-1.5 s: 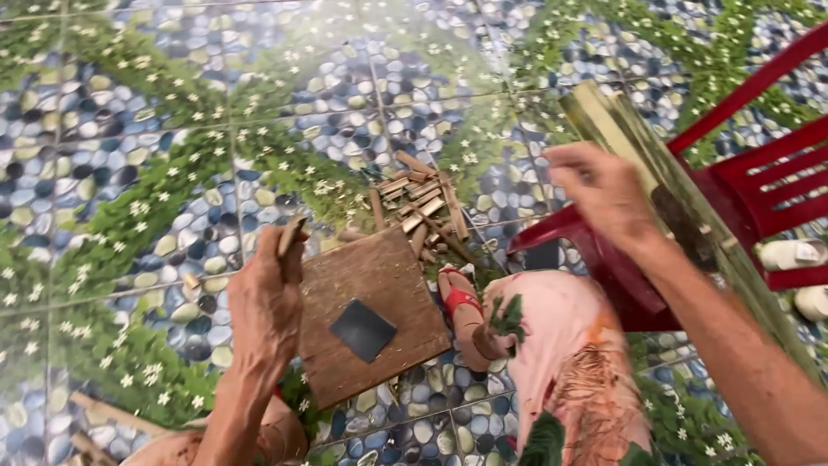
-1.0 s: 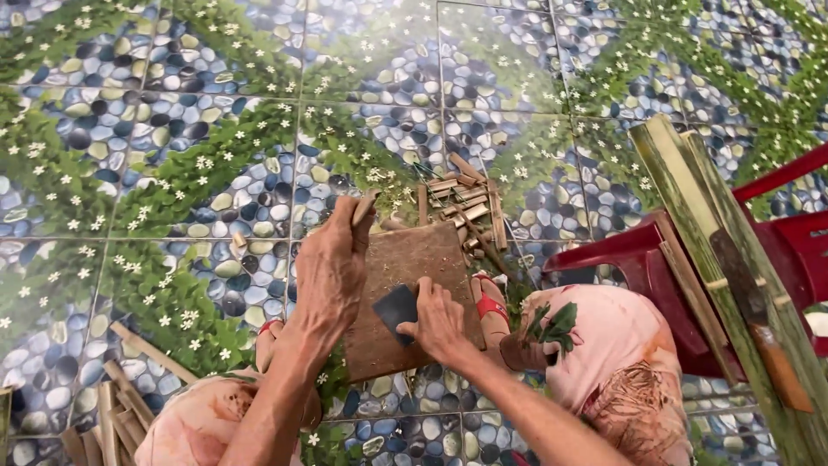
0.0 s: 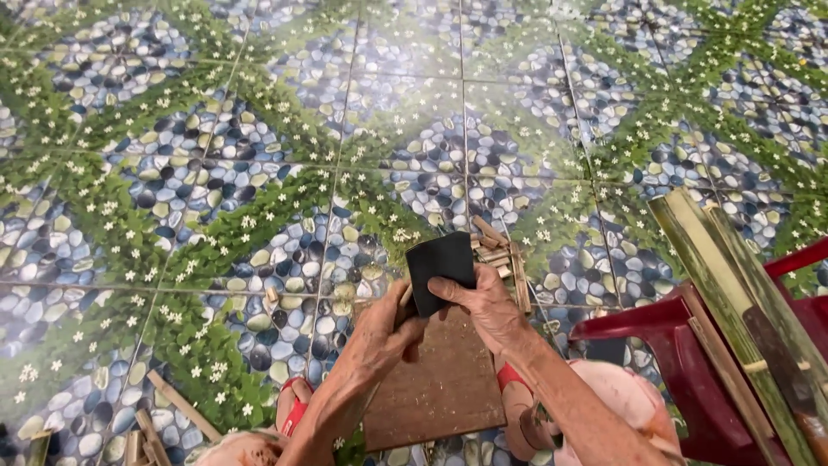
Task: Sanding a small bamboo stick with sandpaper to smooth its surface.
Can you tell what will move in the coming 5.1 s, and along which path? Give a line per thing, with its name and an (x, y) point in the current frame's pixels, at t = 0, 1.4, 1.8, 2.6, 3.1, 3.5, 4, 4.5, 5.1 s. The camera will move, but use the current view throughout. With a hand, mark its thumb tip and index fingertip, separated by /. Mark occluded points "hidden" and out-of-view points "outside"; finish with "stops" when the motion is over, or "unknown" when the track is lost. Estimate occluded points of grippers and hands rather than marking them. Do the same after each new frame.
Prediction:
dark square of sandpaper: (441, 271) (438, 282) (432, 275) (447, 266) (431, 277) (454, 259) (448, 277) (444, 272) (427, 278)
short brown bamboo stick: (400, 308) (378, 319) (362, 334) (349, 339) (327, 347) (362, 331) (369, 337) (363, 354) (353, 358)
left hand: (420, 318)/(430, 274) (412, 318)/(401, 327) (406, 317)/(400, 315) (398, 311)/(394, 315) (390, 316)/(388, 299) (415, 325)/(395, 300) (429, 317)/(416, 298) stops
right hand: (432, 286)/(436, 290) (431, 290)/(422, 286) (426, 283)/(421, 299) (427, 262)/(422, 268) (406, 280)/(412, 289) (441, 258)/(439, 253) (432, 275)/(428, 266) (427, 263)/(430, 266) (421, 273)/(423, 277)

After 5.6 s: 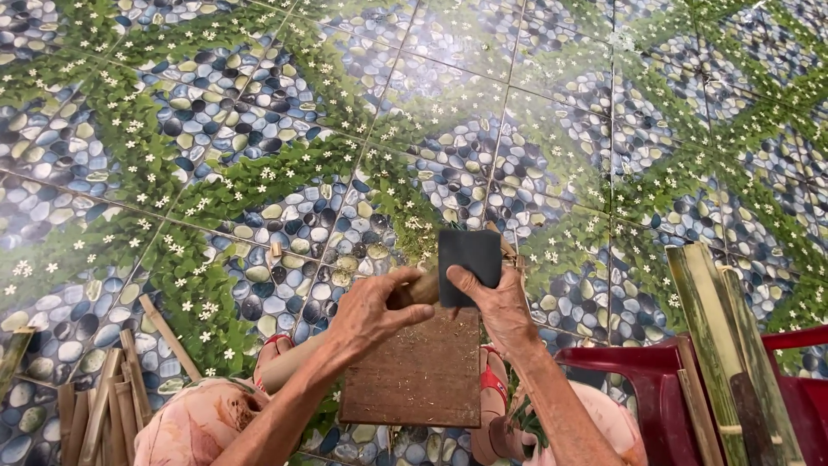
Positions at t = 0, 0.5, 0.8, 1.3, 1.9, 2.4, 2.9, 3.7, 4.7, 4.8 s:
dark square of sandpaper: (468, 267) (462, 270) (465, 263) (462, 262) (458, 261) (468, 275) (469, 267) (495, 252) (382, 332) (399, 321)
short brown bamboo stick: (357, 328) (346, 330) (346, 330) (344, 325) (342, 326) (373, 322) (365, 328) (359, 309) (355, 279) (356, 269)
left hand: (433, 311)/(423, 290) (432, 310)/(415, 288) (426, 310)/(418, 295) (424, 309)/(420, 292) (421, 312)/(414, 292) (438, 308)/(424, 305) (440, 316)/(420, 294) (405, 278)/(415, 272) (324, 230)/(332, 219) (307, 225)/(329, 211)
right hand: (435, 263)/(440, 274) (444, 273)/(450, 292) (442, 260)/(448, 266) (443, 264)/(448, 266) (443, 267)/(446, 263) (449, 274)/(436, 266) (448, 251)/(440, 258) (480, 252)/(478, 232) (374, 339)/(371, 318) (384, 327)/(384, 292)

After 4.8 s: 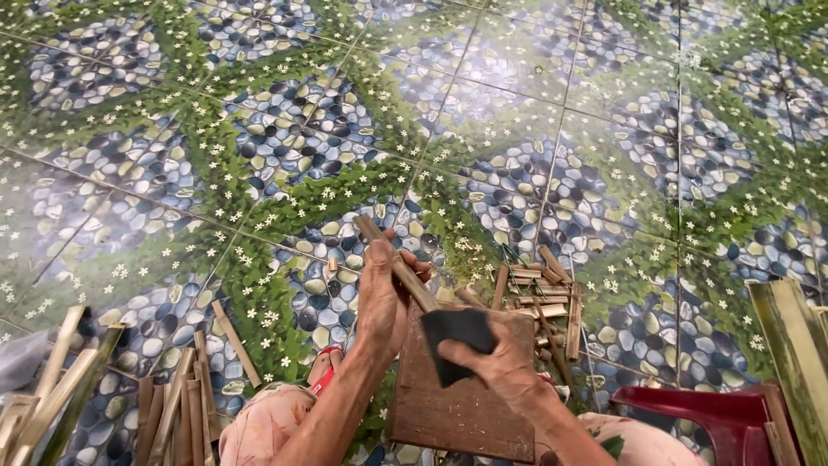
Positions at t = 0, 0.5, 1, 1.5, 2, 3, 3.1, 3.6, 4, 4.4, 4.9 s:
dark square of sandpaper: (457, 343) (502, 331) (507, 330) (545, 276) (533, 279) (531, 281) (533, 279) (532, 285) (531, 285) (531, 288) (524, 287)
short brown bamboo stick: (417, 289) (443, 307) (442, 301) (441, 344) (470, 370) (453, 363) (450, 368) (445, 358) (435, 354) stops
left hand: (374, 245)/(392, 231) (356, 228)/(369, 227) (359, 230)/(377, 218) (470, 296)/(471, 288) (508, 319)/(510, 314) (497, 330)/(492, 328) (494, 325)/(491, 327) (486, 327)/(487, 315) (483, 324)/(478, 323) (483, 328)/(481, 323) (493, 332)/(493, 323)
right hand: (443, 348)/(441, 313) (487, 328)/(459, 295) (497, 327)/(454, 314) (523, 276)/(523, 270) (517, 278)/(520, 256) (516, 276)/(515, 262) (520, 274)/(518, 261) (512, 275)/(514, 265) (518, 282)/(506, 264) (515, 283)/(512, 262) (511, 283)/(512, 260)

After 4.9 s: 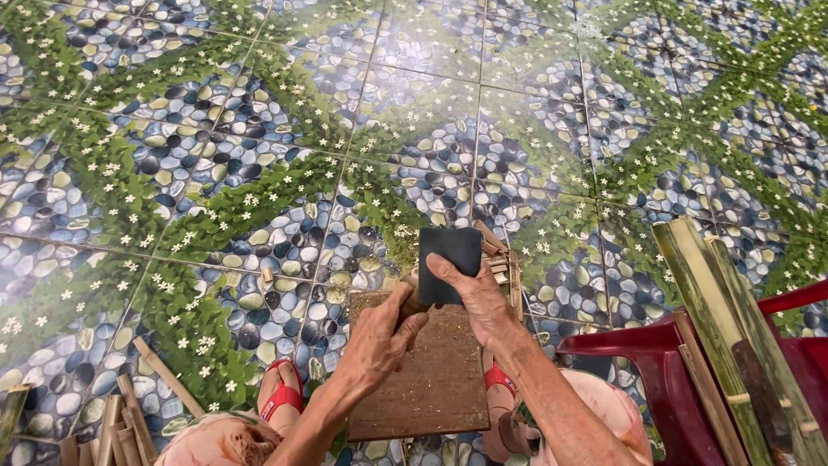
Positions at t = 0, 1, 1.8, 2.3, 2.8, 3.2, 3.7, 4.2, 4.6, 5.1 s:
dark square of sandpaper: (449, 265) (454, 262) (404, 311) (407, 310) (413, 301) (459, 256) (445, 261) (457, 258) stops
short brown bamboo stick: (371, 355) (382, 350) (370, 307) (369, 310) (379, 298) (391, 355) (395, 361) (393, 360) (387, 361) (386, 360)
left hand: (425, 314)/(424, 306) (421, 300)/(417, 306) (346, 260)/(350, 245) (283, 240)/(297, 232) (352, 264)/(353, 255) (408, 294)/(404, 288) (426, 300)/(421, 305) (428, 304)/(419, 310) (427, 308)/(415, 310) (423, 314)/(418, 311)
right hand: (433, 263)/(437, 240) (440, 262)/(436, 243) (379, 326)/(359, 334) (387, 324)/(371, 332) (398, 312)/(382, 320) (441, 255)/(445, 249) (427, 261)/(433, 248) (438, 254)/(440, 240) (445, 258)/(444, 240) (446, 258)/(445, 243)

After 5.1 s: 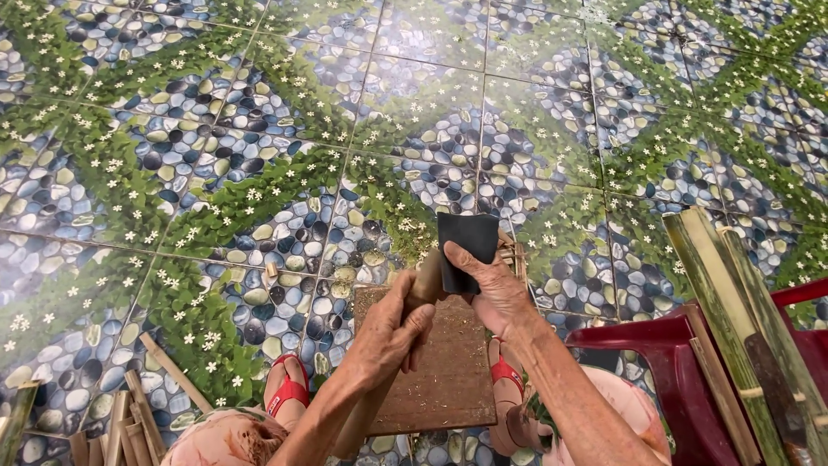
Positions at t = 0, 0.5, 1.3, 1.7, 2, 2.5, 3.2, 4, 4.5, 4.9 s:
dark square of sandpaper: (467, 251) (463, 250) (469, 249) (470, 249) (462, 254) (462, 249) (465, 249) (389, 332) (376, 356) (381, 353)
short brown bamboo stick: (391, 355) (393, 355) (396, 356) (393, 355) (385, 353) (380, 349) (379, 322) (337, 287) (342, 304) (351, 303)
left hand: (428, 308)/(423, 305) (433, 305)/(427, 306) (436, 310)/(428, 310) (433, 307)/(431, 300) (425, 298)/(416, 303) (424, 317)/(410, 264) (385, 267)/(402, 259) (281, 232)/(285, 199) (299, 240)/(321, 223) (314, 244)/(336, 227)
right hand: (451, 250)/(450, 236) (449, 248)/(446, 235) (449, 246)/(447, 236) (447, 247)/(447, 236) (438, 252)/(450, 220) (445, 245)/(452, 225) (450, 247)/(448, 234) (370, 332)/(368, 310) (362, 358)/(369, 364) (368, 352)/(383, 362)

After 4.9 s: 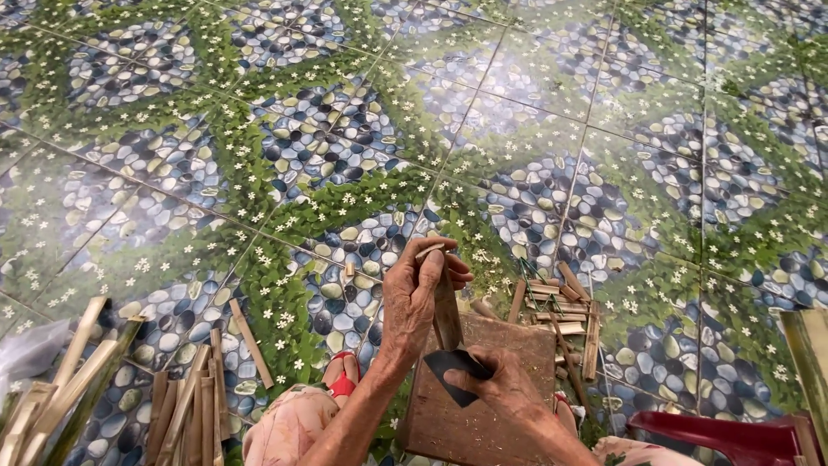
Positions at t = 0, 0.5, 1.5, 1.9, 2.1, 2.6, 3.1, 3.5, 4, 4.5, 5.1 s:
dark square of sandpaper: (457, 374) (556, 298) (550, 298) (555, 292) (556, 291) (555, 296) (548, 296) (568, 292) (588, 288) (574, 289) (554, 297)
short brown bamboo stick: (446, 318) (450, 347) (475, 372) (485, 379) (492, 381) (482, 382) (485, 390) (499, 395) (489, 389) (489, 386) (478, 386)
left hand: (438, 256)/(455, 245) (475, 298)/(476, 291) (510, 337)/(509, 312) (514, 343)/(516, 304) (524, 338)/(530, 308) (528, 338)/(536, 314) (528, 336)/(531, 306) (538, 346)/(547, 336) (527, 338)/(536, 335) (534, 337)/(542, 341) (521, 336)/(525, 335)
right hand: (445, 369)/(456, 384) (537, 295)/(536, 287) (529, 297)/(526, 276) (537, 292)/(533, 283) (541, 286)/(538, 282) (539, 295)/(533, 271) (526, 290)/(517, 282) (549, 282)/(530, 289) (572, 282)/(567, 269) (553, 281)/(546, 289) (536, 291)/(518, 285)

